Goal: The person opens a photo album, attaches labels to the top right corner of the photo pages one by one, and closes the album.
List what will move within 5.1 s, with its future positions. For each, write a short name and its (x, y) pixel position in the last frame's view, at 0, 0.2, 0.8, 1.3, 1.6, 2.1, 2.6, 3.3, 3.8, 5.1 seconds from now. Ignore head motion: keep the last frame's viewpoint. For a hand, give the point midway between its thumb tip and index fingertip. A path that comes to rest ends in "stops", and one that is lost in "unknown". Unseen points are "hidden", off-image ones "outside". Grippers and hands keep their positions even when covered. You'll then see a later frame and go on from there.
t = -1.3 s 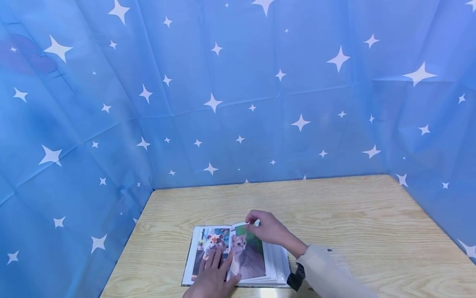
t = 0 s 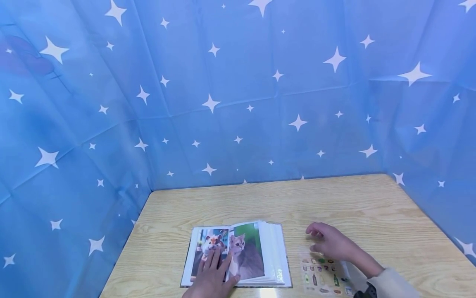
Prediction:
clear sticker sheet: (325, 274) (325, 274) (325, 272) (324, 271) (324, 270) (323, 269) (319, 259) (315, 254) (303, 259) (288, 263)
right hand: (314, 244) (317, 247) (321, 246) (321, 245) (322, 245) (323, 242) (322, 234) (316, 230) (300, 234) (292, 238)

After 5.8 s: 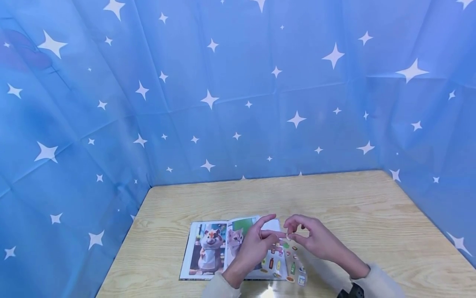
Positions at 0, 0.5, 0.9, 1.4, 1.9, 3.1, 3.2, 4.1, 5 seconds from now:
clear sticker sheet: (285, 260) (284, 260) (284, 259) (282, 259) (281, 257) (305, 251) (306, 252) (303, 243) (303, 243)
small sticker label: hidden hidden (290, 238) (291, 236) (297, 227) (302, 225) (302, 225) (297, 228) (286, 227)
left hand: (284, 223) (284, 225) (284, 225) (283, 225) (280, 223) (289, 227) (289, 227) (277, 218) (262, 231)
right hand: (292, 233) (294, 234) (294, 235) (297, 236) (307, 224) (311, 225) (311, 226) (306, 227) (295, 226)

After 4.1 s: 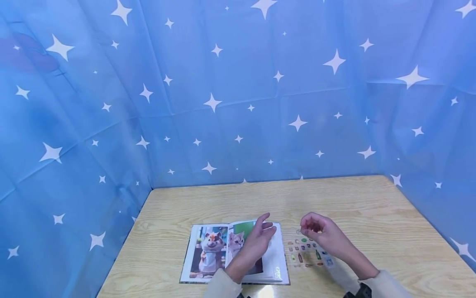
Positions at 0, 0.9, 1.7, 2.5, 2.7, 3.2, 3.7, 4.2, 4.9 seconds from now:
small sticker label: (298, 231) (288, 230) (275, 230) (257, 223) stops
left hand: (279, 221) (264, 234) (265, 251) stops
right hand: (308, 231) (297, 229) (282, 229) (265, 220) (263, 219) (263, 221) (263, 222) stops

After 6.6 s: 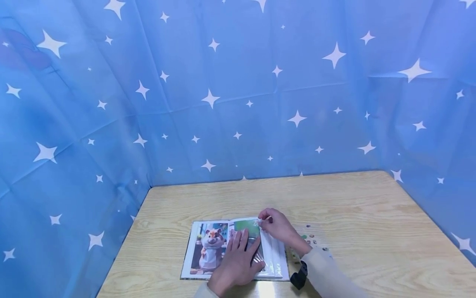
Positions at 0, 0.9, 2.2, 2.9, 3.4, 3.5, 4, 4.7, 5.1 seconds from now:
photo album: (237, 249) (237, 249) (238, 249) (238, 248) (238, 247) (239, 247) (243, 247) (252, 247) (257, 247)
left hand: (269, 251) (265, 247) (195, 231) (191, 230) (196, 224) (197, 223) (207, 223) (225, 223) (238, 224)
right hand: (266, 222) (269, 236) (270, 236) unknown

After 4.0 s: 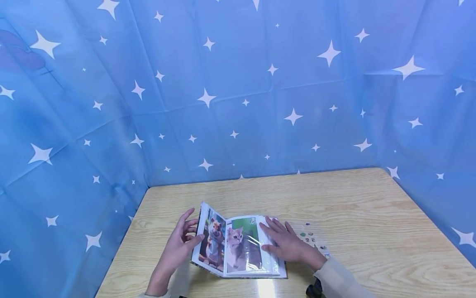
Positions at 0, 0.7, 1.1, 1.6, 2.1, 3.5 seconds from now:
photo album: (240, 245) (248, 245) (254, 246) (254, 244) (254, 244) hidden
left hand: (204, 222) (222, 222) (235, 223) (252, 226) (268, 230) unknown

